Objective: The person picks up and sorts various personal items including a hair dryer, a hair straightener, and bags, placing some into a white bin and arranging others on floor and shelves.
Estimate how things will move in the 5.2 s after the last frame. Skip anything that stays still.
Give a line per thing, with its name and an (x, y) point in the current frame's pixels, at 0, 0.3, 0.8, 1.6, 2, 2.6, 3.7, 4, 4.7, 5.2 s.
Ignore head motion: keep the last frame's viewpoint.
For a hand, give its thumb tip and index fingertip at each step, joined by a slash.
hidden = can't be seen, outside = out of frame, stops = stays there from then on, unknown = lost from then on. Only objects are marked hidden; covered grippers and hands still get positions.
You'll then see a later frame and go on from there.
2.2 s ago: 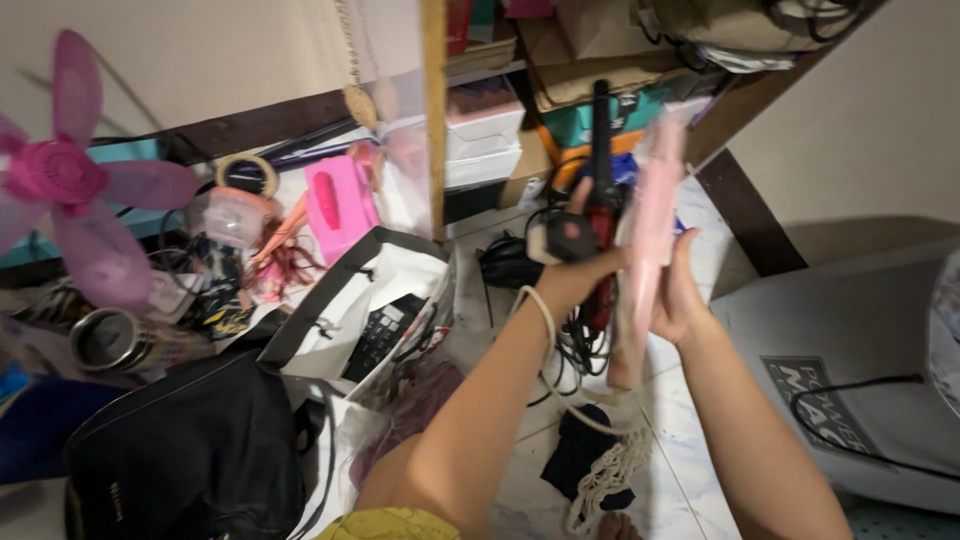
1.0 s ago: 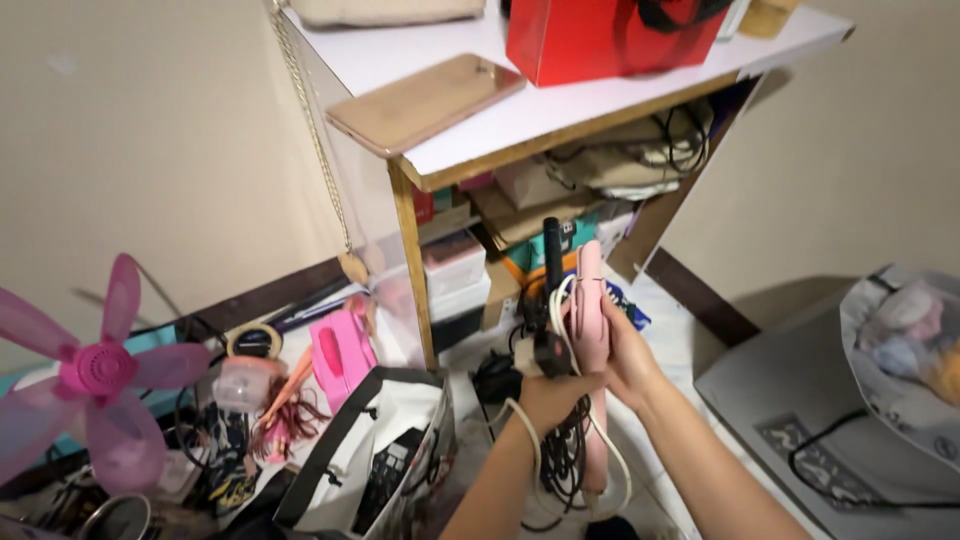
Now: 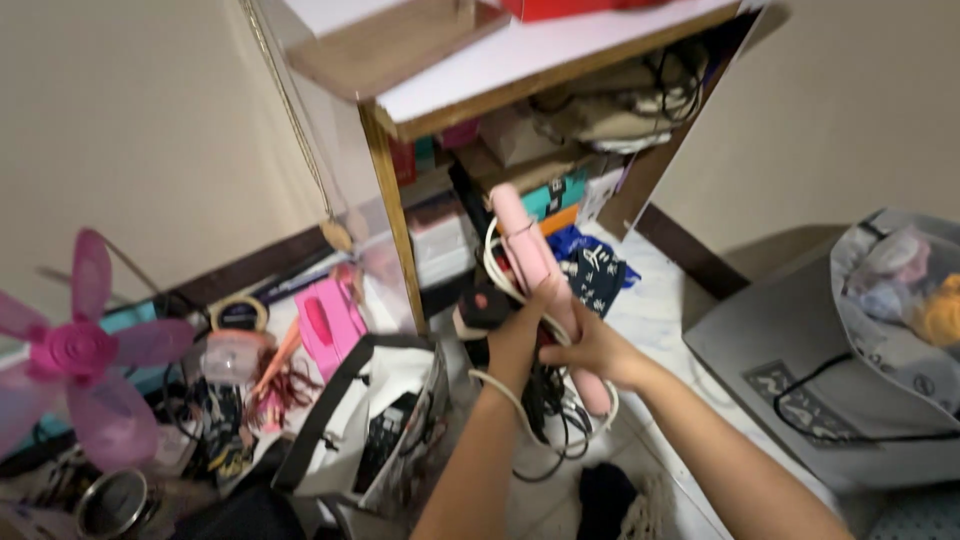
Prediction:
pink hair curler: (546, 288) (579, 295) (649, 268) (651, 268) (635, 267) (589, 279) (591, 291) (601, 289) (664, 278) (729, 259)
red and black curling iron: (502, 270) (524, 274) (532, 260) (546, 272) (548, 272) (540, 290) (555, 301) (565, 317) (617, 294) (684, 276)
left hand: (547, 286)/(539, 275) (556, 281)/(515, 241) (542, 282)/(522, 239) (560, 301)/(537, 251) (561, 302)/(539, 253) (590, 336)/(517, 288) (545, 299)/(527, 240) (561, 288)/(545, 234) (563, 296)/(552, 259) (534, 442)/(555, 361)
right hand: (547, 362)/(554, 300) (572, 312)/(553, 321) (632, 266)/(605, 267) (650, 255)/(605, 246) (637, 258)/(604, 280) (586, 326)/(556, 323) (590, 308)/(555, 310) (584, 324)/(552, 305) (631, 291)/(600, 274) (705, 260)/(669, 251)

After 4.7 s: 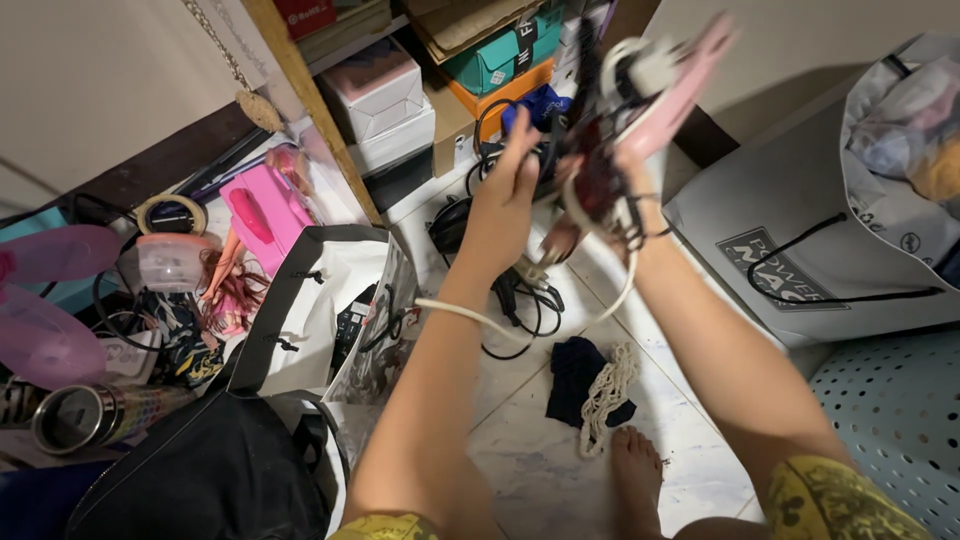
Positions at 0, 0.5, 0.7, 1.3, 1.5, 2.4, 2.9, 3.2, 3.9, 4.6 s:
pink hair curler: (653, 132) (733, 101) (687, 129) (628, 128) (630, 130) (557, 93) (480, 81) (468, 66) (433, 70) (422, 100)
red and black curling iron: (595, 158) (677, 128) (633, 165) (579, 162) (580, 168) (528, 156) (480, 144) (464, 102) (407, 77) (397, 115)
left hand: (530, 163)/(516, 117) (503, 325)/(526, 241) (437, 213)/(452, 231) (459, 318)/(446, 306) (457, 235)/(460, 233) (493, 87)/(480, 78) (494, 65)/(455, 44) (453, 74)/(426, 68) (444, 81)/(403, 64) (432, 164)/(419, 136)
right hand: (612, 152)/(577, 135) (704, 105)/(661, 97) (656, 153)/(618, 135) (597, 159)/(564, 149) (598, 162)/(564, 152) (530, 147)/(516, 141) (473, 119)/(463, 113) (451, 73)/(446, 84) (447, 51)/(438, 58) (432, 124)/(436, 94)

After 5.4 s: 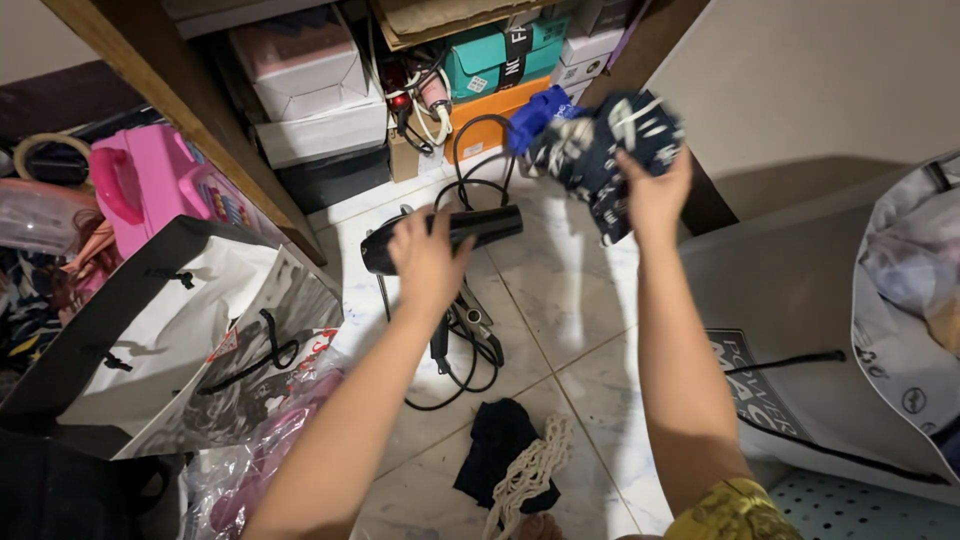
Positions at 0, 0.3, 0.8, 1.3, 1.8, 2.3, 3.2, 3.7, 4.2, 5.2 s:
navy bag with white characters: (612, 150) (617, 157) (479, 86) (457, 197) (449, 191) (415, 226) (376, 216) (376, 216) (407, 191) (499, 186)
blue abenson bag: (540, 120) (540, 120) (540, 120) (540, 120) (625, 121) (781, 102) (560, 134) (602, 137) (574, 150) (583, 51)
left hand: (473, 250)/(450, 208) (549, 211)/(524, 190) (492, 97)/(459, 45) (488, 264)/(510, 210) (497, 249)/(500, 209) (480, 288)/(460, 232) (469, 120)/(465, 92) (348, 185)/(323, 191) (372, 203)/(340, 188) (605, 147)/(598, 133)
right hand: (617, 156)/(651, 126) (696, 126)/(699, 111) (654, 160)/(670, 142) (578, 179)/(571, 164) (650, 116)/(654, 110) (860, 75)/(904, 55) (596, 127)/(610, 90) (632, 151)/(659, 116) (603, 163)/(630, 121) (578, 207)/(565, 164)

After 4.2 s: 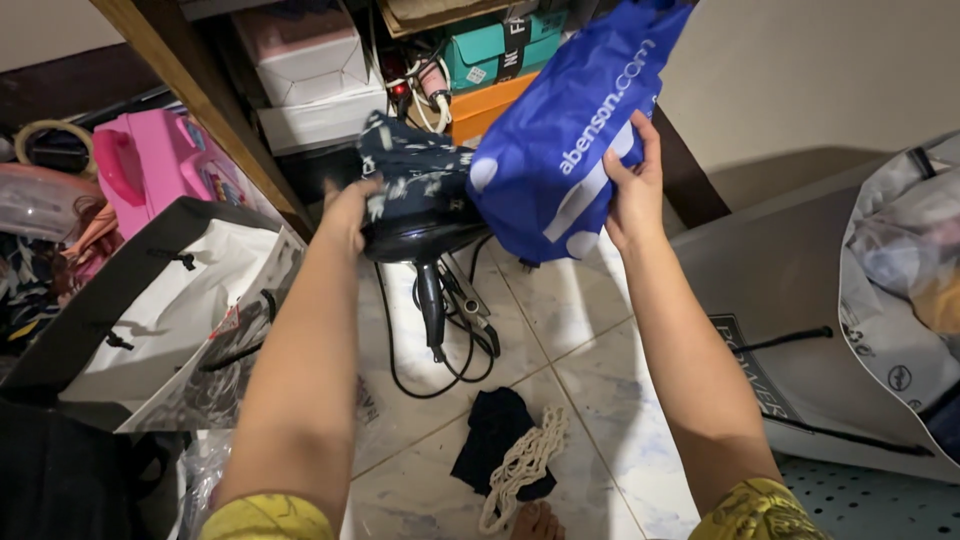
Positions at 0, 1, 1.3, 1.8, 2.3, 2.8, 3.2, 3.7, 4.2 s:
navy bag with white characters: (415, 172) (506, 146) (455, 146) hidden outside outside outside hidden hidden
blue abenson bag: (578, 143) (588, 37) outside outside outside outside outside hidden hidden
left hand: (379, 195)/(348, 181) (608, 119)/(602, 113) (456, 109)/outside unknown
right hand: (606, 154)/(632, 114) (581, 185)/(570, 146) (559, 151)/(549, 61) outside outside outside (269, 68)/(237, 65) (599, 200)/(575, 199) (610, 274)/(592, 274)

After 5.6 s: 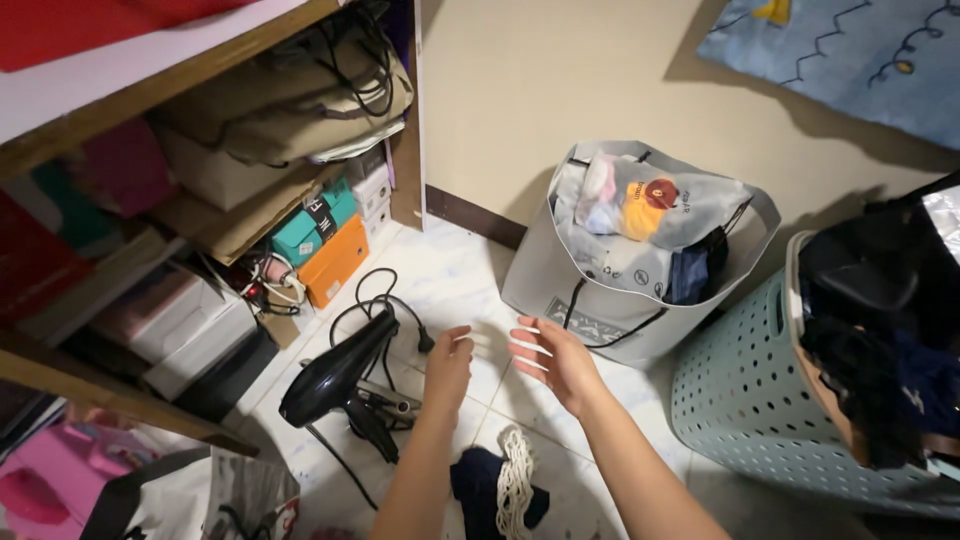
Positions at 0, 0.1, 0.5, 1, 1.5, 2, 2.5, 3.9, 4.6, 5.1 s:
white rope net bag: (514, 480) (514, 480) (514, 480) (521, 478) (472, 387) (417, 355) (530, 248) (636, 267) stops
black hair dryer: (333, 378) (333, 378) (333, 378) (333, 378) (333, 378) (333, 378) (333, 378) (286, 268) (250, 290) (314, 346)
silver hair straightener: (387, 402) (387, 402) (387, 402) (387, 402) (387, 402) (387, 402) (387, 402) (387, 402) (403, 371) (480, 275)
left hand: (468, 343)/(469, 332) (460, 343)/(459, 330) (390, 323)/(393, 313) (374, 324)/(377, 310) (424, 346)/(411, 336) (382, 349)/(372, 327) (295, 339)/(286, 323) (373, 295)/(308, 292) (348, 317)/(329, 305) (347, 375)/(312, 377)
right hand: (542, 322)/(521, 321) (543, 323)/(524, 323) (550, 316)/(536, 312) (497, 460)/(520, 427) (486, 356)/(472, 357) (443, 334)/(442, 328) (556, 186)/(560, 181) (366, 334)/(380, 315) (422, 394)/(437, 365) (520, 313)/(540, 284)

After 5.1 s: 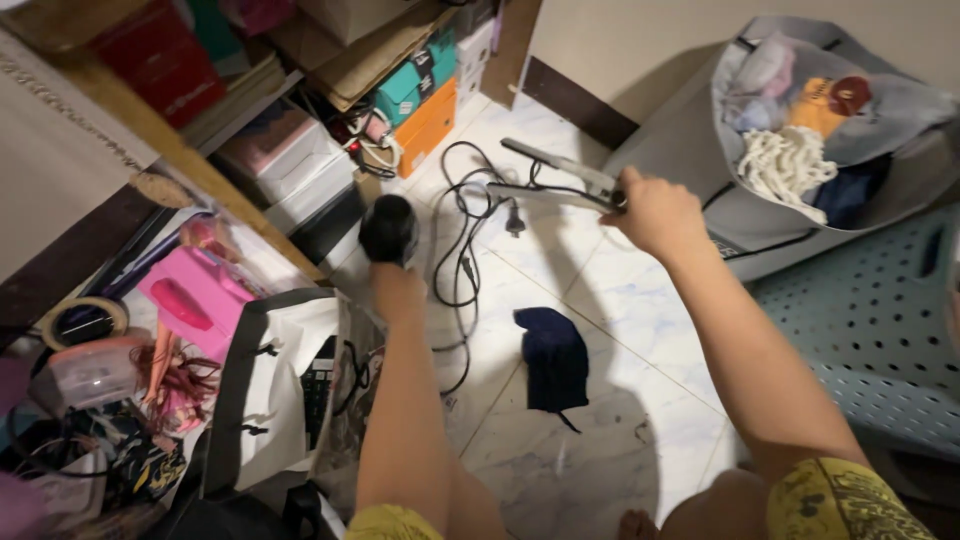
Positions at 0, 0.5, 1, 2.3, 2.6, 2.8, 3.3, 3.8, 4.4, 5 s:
black hair dryer: (390, 233) (400, 279) (403, 313) stops
silver hair straightener: (570, 175) (612, 138) (713, 123) (943, 165) (844, 176) (726, 187) (705, 174) (719, 185) (820, 214) (845, 246)
left hand: (410, 267)/(376, 265) (416, 298)/(370, 284) (541, 227)/(537, 205) (573, 278)/(584, 251) (498, 219)/(491, 211) (518, 141)/(538, 122) (643, 195)/(655, 180) (694, 209)/(683, 196) (626, 297)/(670, 282) (531, 182)/(535, 166)
right hand: (603, 223)/(631, 193) (624, 187)/(643, 190) (664, 190)/(663, 201) (704, 182)/(702, 180) (702, 191)/(701, 182) (643, 208)/(642, 195) (631, 216)/(611, 221) (637, 209)/(615, 225) (706, 201)/(675, 223) (670, 247)/(627, 243)

